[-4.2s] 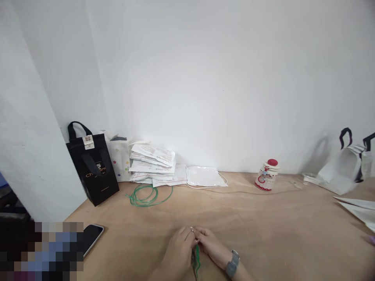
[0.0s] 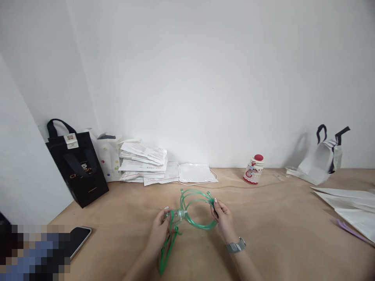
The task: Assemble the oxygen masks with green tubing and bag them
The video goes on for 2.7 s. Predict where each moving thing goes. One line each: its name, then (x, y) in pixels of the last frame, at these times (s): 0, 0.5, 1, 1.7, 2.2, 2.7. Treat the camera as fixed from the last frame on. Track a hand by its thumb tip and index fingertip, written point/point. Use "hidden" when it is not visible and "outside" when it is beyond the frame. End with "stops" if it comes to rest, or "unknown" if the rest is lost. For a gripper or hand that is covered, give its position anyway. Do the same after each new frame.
clear oxygen mask with green strap: (174, 218) (168, 218) (170, 223) (172, 228) (174, 231) (173, 227)
coiled green tubing: hidden (194, 227) (190, 228) (185, 224) (184, 222) (185, 220)
left hand: (173, 214)/(175, 211) (175, 216)/(173, 214) (170, 218)/(173, 215) (174, 224)/(178, 226) (173, 228)/(179, 230) (176, 224)/(178, 225)

